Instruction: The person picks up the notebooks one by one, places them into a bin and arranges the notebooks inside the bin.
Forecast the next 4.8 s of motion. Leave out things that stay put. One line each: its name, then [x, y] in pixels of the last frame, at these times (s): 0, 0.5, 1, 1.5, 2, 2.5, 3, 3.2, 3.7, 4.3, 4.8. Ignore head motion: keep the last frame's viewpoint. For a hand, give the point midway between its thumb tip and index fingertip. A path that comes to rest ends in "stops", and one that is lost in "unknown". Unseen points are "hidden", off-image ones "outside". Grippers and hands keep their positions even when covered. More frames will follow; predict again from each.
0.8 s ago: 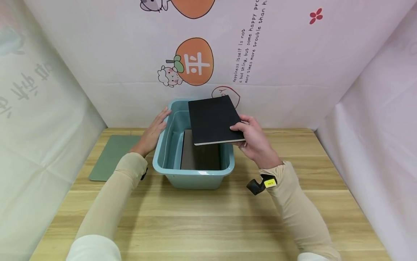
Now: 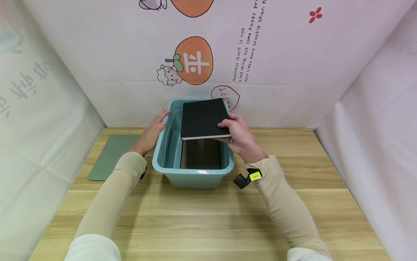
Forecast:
black notebook: [205, 119] [201, 120] [198, 122] [196, 122] [196, 122] [195, 125] [195, 129] [196, 136] [200, 148] stops
right hand: [225, 118] [219, 118] [215, 120] [213, 119] [214, 119] [212, 120] [214, 123] [208, 127] [207, 125] [211, 112] [217, 108]

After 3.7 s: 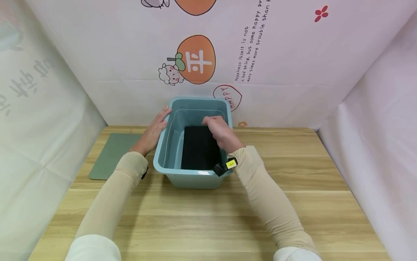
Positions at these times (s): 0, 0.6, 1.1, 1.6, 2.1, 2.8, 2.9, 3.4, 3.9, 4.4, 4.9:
left hand: [173, 115] [174, 115] [174, 116] [174, 116] [174, 116] [171, 115] [171, 115] [166, 116] [159, 118] [149, 125] [135, 132]
right hand: [209, 125] [213, 112] [219, 108] [223, 110] [229, 116] [231, 128] [231, 129] [231, 129] [232, 132] stops

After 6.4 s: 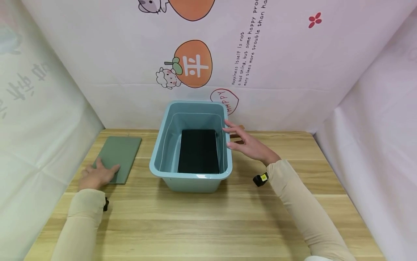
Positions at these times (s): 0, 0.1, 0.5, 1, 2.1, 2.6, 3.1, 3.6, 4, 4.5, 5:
green notebook: [115, 159] [115, 159] [115, 159] [112, 159] [114, 158] [113, 157] [111, 155] [116, 153] [115, 151] [112, 138] [116, 132]
left hand: [112, 160] [111, 161] [109, 163] [105, 163] [107, 161] [103, 159] [104, 151] [102, 148] [102, 144] [95, 136] [95, 131]

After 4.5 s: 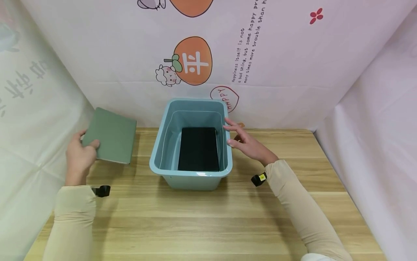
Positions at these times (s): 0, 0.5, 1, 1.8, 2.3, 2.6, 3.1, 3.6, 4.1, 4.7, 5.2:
green notebook: [111, 136] [112, 130] [112, 124] [116, 117] [122, 115] [126, 113] [138, 114] [148, 113] [156, 110] [168, 111] [177, 109]
left hand: [95, 134] [94, 129] [94, 125] [96, 118] [101, 115] [105, 114] [118, 115] [129, 112] [137, 108] [153, 109] [161, 104]

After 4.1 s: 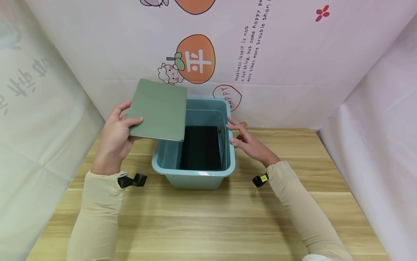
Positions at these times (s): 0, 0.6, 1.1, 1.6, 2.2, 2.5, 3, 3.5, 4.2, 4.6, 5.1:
green notebook: [158, 109] [170, 110] [180, 108] [186, 109] [192, 111] [195, 113] [197, 117] [198, 123] [202, 132] [201, 139] [197, 145]
left hand: [140, 107] [155, 108] [164, 103] [173, 99] [179, 101] [182, 103] [185, 107] [189, 111] [195, 117] [200, 116] [199, 111]

